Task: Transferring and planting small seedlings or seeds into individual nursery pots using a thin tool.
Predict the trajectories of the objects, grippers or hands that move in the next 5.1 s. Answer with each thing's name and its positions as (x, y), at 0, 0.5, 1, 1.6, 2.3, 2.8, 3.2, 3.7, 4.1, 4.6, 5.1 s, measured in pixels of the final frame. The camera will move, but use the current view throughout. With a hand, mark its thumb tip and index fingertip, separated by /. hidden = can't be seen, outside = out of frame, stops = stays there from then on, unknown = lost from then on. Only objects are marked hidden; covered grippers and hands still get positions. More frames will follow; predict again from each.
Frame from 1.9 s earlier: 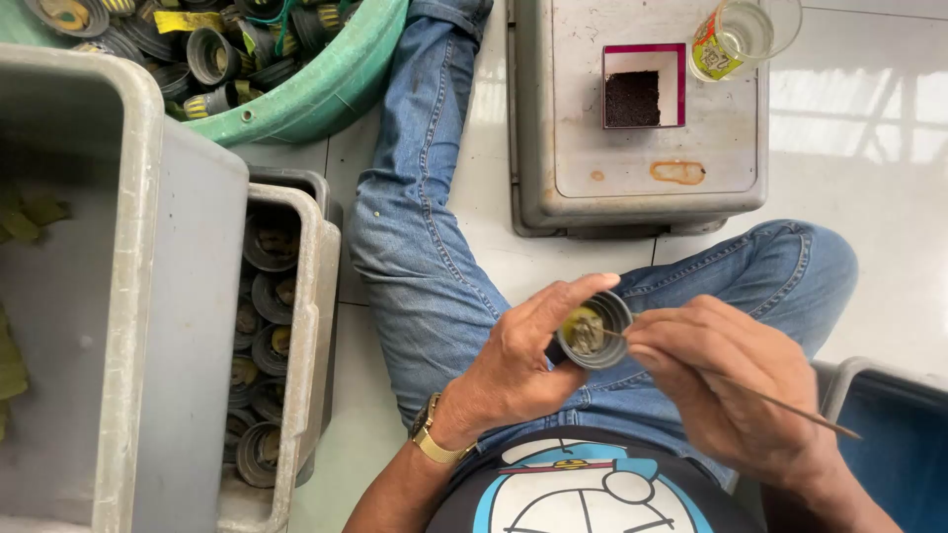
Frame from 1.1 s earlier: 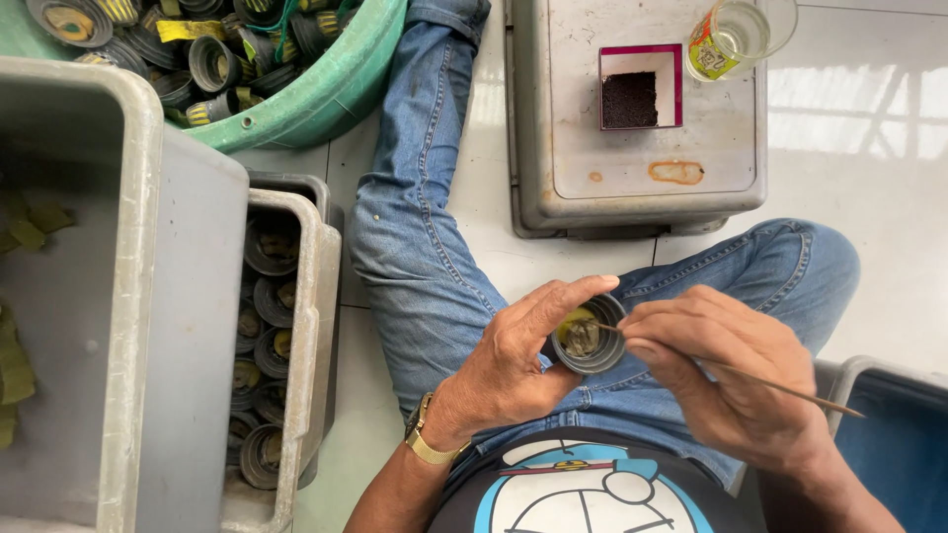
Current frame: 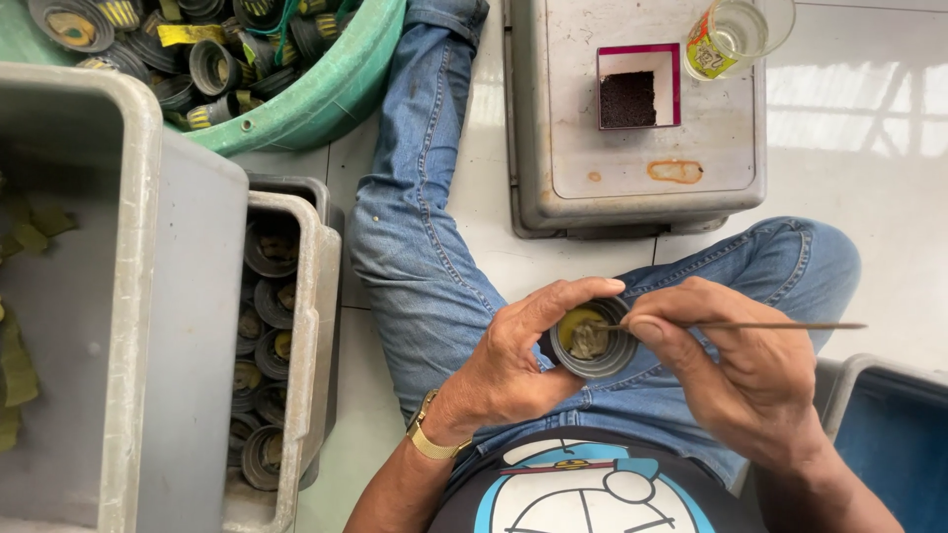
thin wooden stick: (732, 326) (718, 379) (736, 387) (721, 391) (712, 399) (700, 352) (822, 347) outside outside (797, 2) outside
gray net pot with yellow wick: (592, 336) (586, 323) (586, 320) (584, 318) (586, 321) (592, 339) (578, 309) (581, 137) (556, 82) stops
left hand: (593, 374)/(616, 286) (580, 359)/(601, 271) (578, 357)/(599, 269) (581, 358)/(600, 266) (586, 359)/(605, 268) (579, 374)/(621, 286) (582, 353)/(593, 247) (591, 184)/(585, 102) (548, 110)/(565, 46) (565, 123)/(543, 52) (551, 118)/(540, 46)
right hand: (641, 324)/(642, 310) (624, 347)/(633, 327) (634, 350)/(643, 332) (620, 352)/(628, 331) (619, 351)/(626, 332) (620, 334)/(632, 323) (745, 310)/(741, 293) (807, 6)/(793, 14) (775, 7)/(769, 6) (765, 16)/(762, 8) outside/(802, 3)

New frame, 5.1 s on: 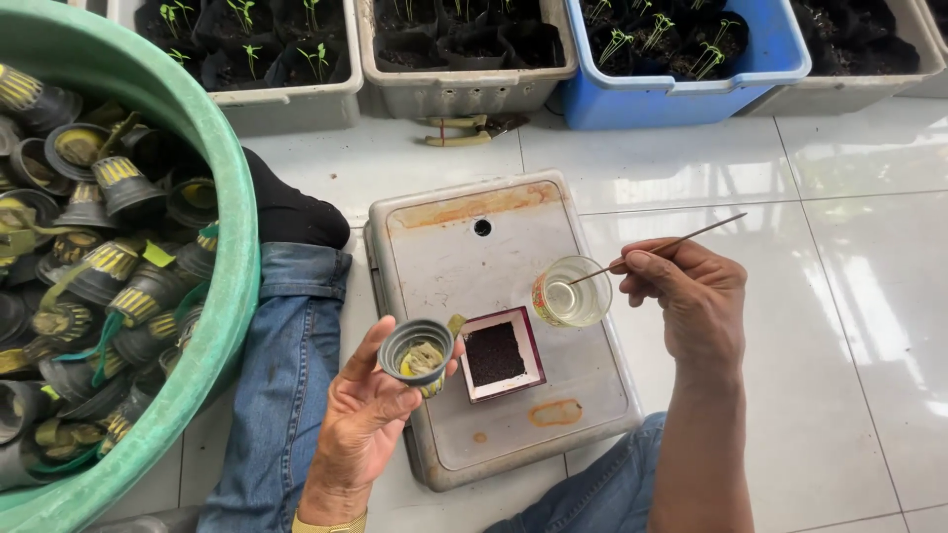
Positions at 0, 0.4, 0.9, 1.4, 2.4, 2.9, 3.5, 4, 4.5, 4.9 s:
thin wooden stick: (656, 249) (669, 245) (670, 258) (576, 328) (547, 329) (523, 334) (551, 328) (591, 293) (530, 319) (523, 324)
gray net pot with yellow wick: (416, 354) (450, 370) (445, 367) (456, 369) (430, 356) stops
left hand: (413, 394)/(390, 316) (440, 419)/(427, 352) (448, 420)/(426, 335) (453, 418)/(436, 341) (439, 407)/(413, 331) (437, 409)/(413, 332) stops
right hand: (637, 249)/(632, 250) (644, 245)/(641, 240) (636, 250)/(637, 242) (556, 349)/(552, 336) (520, 340)/(517, 327) (501, 342)/(500, 336) (522, 344)/(517, 331) (602, 291)/(590, 293) (507, 330)/(503, 320) (501, 332)/(497, 325)

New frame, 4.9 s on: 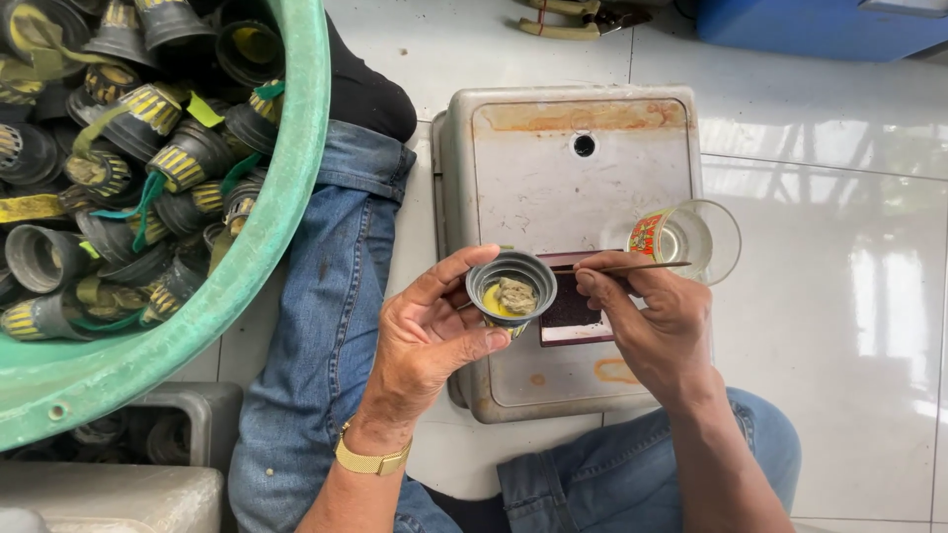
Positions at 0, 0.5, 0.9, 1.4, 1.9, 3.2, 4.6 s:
thin wooden stick: (619, 268) (617, 267) (641, 264) (682, 251) (710, 295) (682, 334) (677, 355)
gray net pot with yellow wick: (511, 290) (514, 291) (512, 290) (525, 294) (559, 318) (549, 322) (544, 319)
left hand: (507, 343)/(490, 253) (509, 346)/(493, 253) (509, 344)/(493, 254) (519, 347)/(509, 262) (534, 365)/(546, 291) (533, 358)/(560, 301) (529, 353)/(557, 305)
right hand: (590, 273)/(586, 263) (586, 271)/(584, 265) (606, 274)/(601, 262) (690, 251)/(674, 253) (672, 302)/(660, 292) (613, 332)/(615, 303) (603, 331)/(617, 315)

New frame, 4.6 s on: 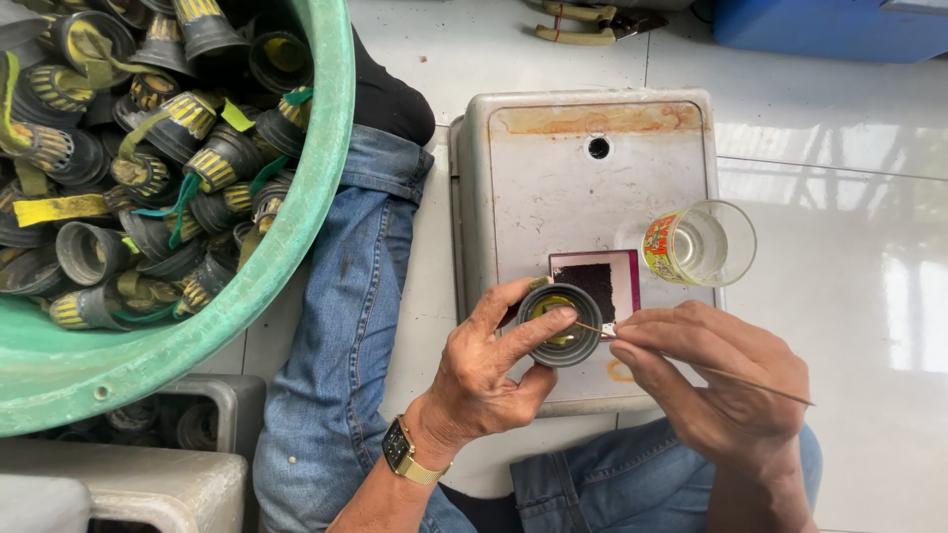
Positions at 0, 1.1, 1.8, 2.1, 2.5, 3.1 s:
thin wooden stick: (693, 364) (714, 371) (703, 376) (700, 370) (707, 374) (708, 374)
left hand: (542, 359)/(571, 312) (537, 361)/(555, 295) stops
right hand: (617, 339)/(632, 323) (641, 335)/(657, 324) (625, 336)/(643, 329) (624, 335)/(639, 324) (632, 331)/(646, 327) (632, 331)/(650, 324)

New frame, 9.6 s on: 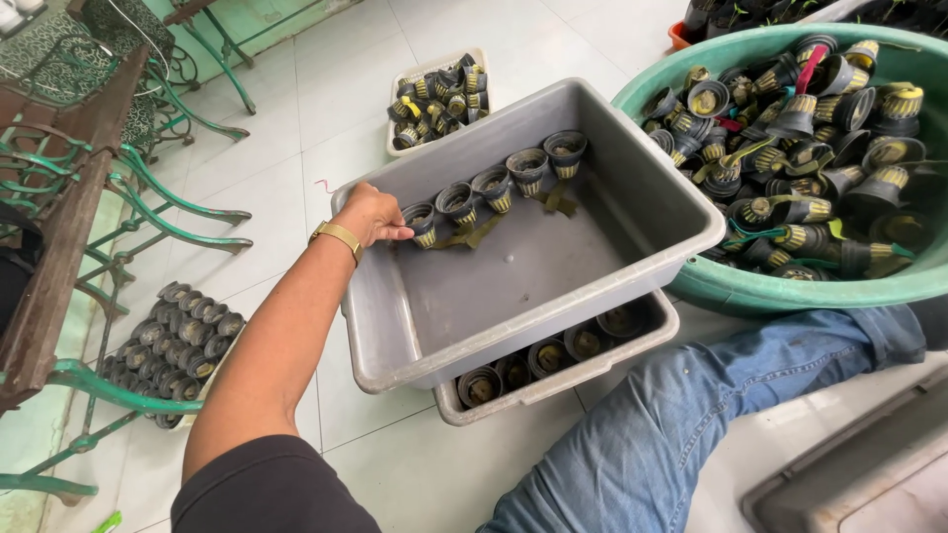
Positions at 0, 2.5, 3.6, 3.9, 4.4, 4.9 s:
gray net pot with yellow wick: (418, 224) (450, 238) stops
gray net pot with yellow wick: hidden hidden hidden (912, 230) outside outside
left hand: (398, 216)/(390, 206) (423, 181)/(413, 183) (755, 217)/(748, 214) (908, 242)/(909, 231) outside outside

